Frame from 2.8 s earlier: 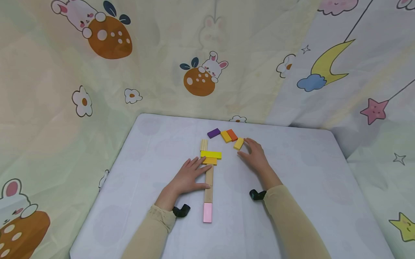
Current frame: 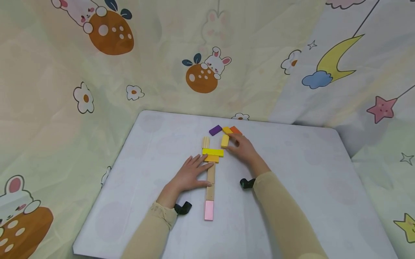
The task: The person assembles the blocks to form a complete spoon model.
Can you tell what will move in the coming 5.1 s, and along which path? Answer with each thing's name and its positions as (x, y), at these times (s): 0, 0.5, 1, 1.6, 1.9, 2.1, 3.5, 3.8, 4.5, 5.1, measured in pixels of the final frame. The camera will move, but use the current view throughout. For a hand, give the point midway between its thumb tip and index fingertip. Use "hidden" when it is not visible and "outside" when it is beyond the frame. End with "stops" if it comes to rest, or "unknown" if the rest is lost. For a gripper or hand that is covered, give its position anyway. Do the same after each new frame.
right hand: (228, 141) (227, 142) (226, 144) (225, 144) (225, 144) (226, 143) (225, 145) (230, 142) (243, 131) (242, 132)

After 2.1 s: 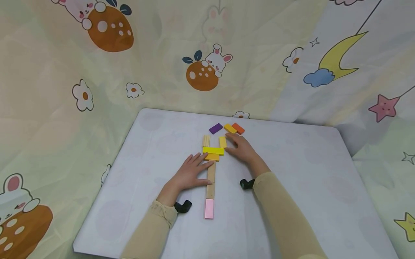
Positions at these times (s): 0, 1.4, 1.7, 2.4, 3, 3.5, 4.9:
red-orange block: (238, 128) (238, 128) (238, 128) (238, 128) (238, 128) (240, 127) (215, 143)
right hand: (226, 142) (226, 144) (231, 140) (244, 129) (243, 130) (245, 128) (219, 143)

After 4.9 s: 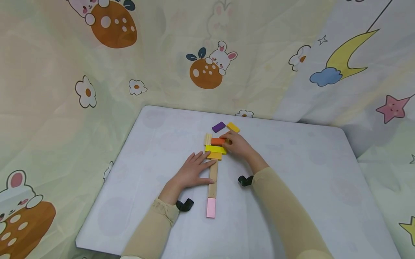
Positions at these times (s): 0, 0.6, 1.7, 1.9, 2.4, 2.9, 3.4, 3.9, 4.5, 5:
right hand: (222, 142) (220, 142) (225, 139) (226, 140) (230, 138) (238, 129) stops

